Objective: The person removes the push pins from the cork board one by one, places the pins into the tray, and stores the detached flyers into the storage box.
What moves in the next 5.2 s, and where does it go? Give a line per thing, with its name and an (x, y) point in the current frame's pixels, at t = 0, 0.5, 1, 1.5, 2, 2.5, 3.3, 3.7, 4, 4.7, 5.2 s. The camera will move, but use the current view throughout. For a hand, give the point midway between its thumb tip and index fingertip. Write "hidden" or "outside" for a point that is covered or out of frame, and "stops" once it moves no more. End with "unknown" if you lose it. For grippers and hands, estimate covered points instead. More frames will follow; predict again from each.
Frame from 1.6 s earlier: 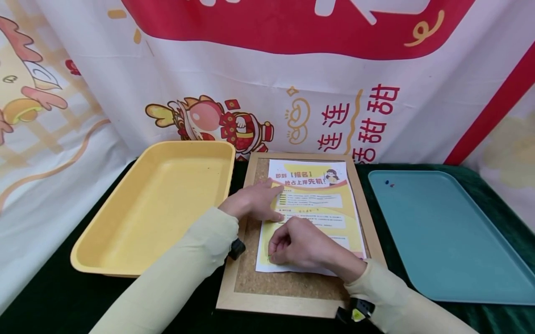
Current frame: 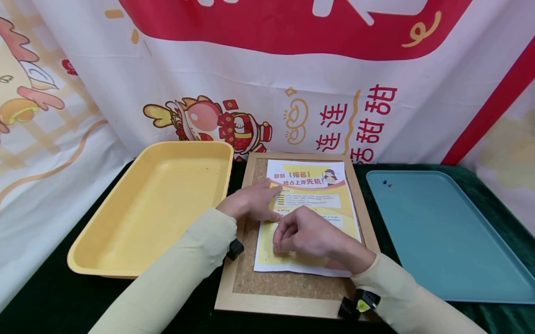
green push pin: hidden hidden (295, 225) (305, 217) (315, 210) (324, 207) (344, 196) (364, 186) (380, 181) hidden hidden
right hand: (271, 248) (280, 233) (289, 224) (298, 216) (308, 211) (316, 208) (337, 195) (356, 184) (373, 177) (390, 185) (388, 187)

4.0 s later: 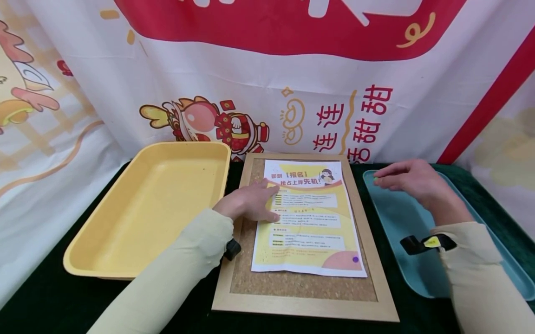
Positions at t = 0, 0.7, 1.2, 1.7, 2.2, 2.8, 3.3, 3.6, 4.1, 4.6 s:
green push pin: (376, 180) hidden hidden hidden (386, 192) stops
right hand: (369, 176) (386, 184) (385, 187) (385, 188) (382, 182) (366, 182) (353, 211) (351, 236) (351, 253) (349, 259)

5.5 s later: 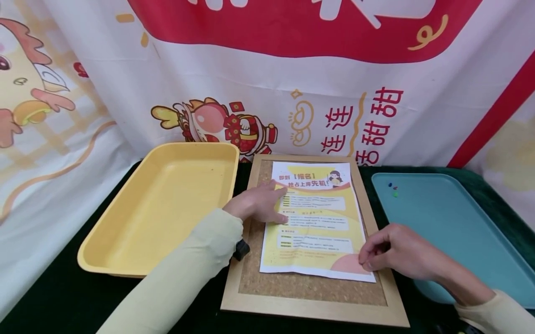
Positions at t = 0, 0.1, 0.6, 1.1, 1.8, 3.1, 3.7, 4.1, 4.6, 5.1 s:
right hand: (357, 262) (357, 261) (358, 262) (358, 264) (358, 262) (357, 235) (369, 208) (377, 197) (393, 189) (401, 190)

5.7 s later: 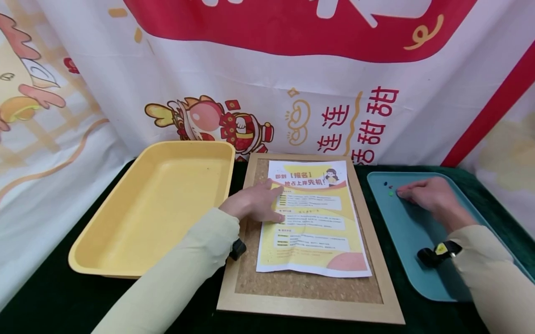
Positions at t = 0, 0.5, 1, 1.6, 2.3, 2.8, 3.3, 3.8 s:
yellow and white paper flyer: (311, 213) (311, 213) (311, 213) (311, 213) (311, 213) (312, 209) (313, 200) (310, 182)
right hand: (396, 190) (395, 190) (396, 187) (349, 169) (339, 175) (342, 173) (344, 168) (343, 151)

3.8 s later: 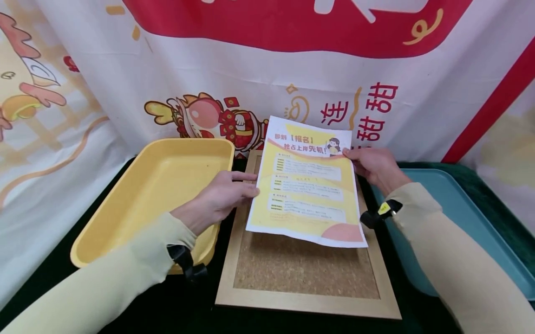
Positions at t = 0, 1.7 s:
yellow and white paper flyer: (308, 179) (170, 193)
right hand: (342, 149) (221, 155)

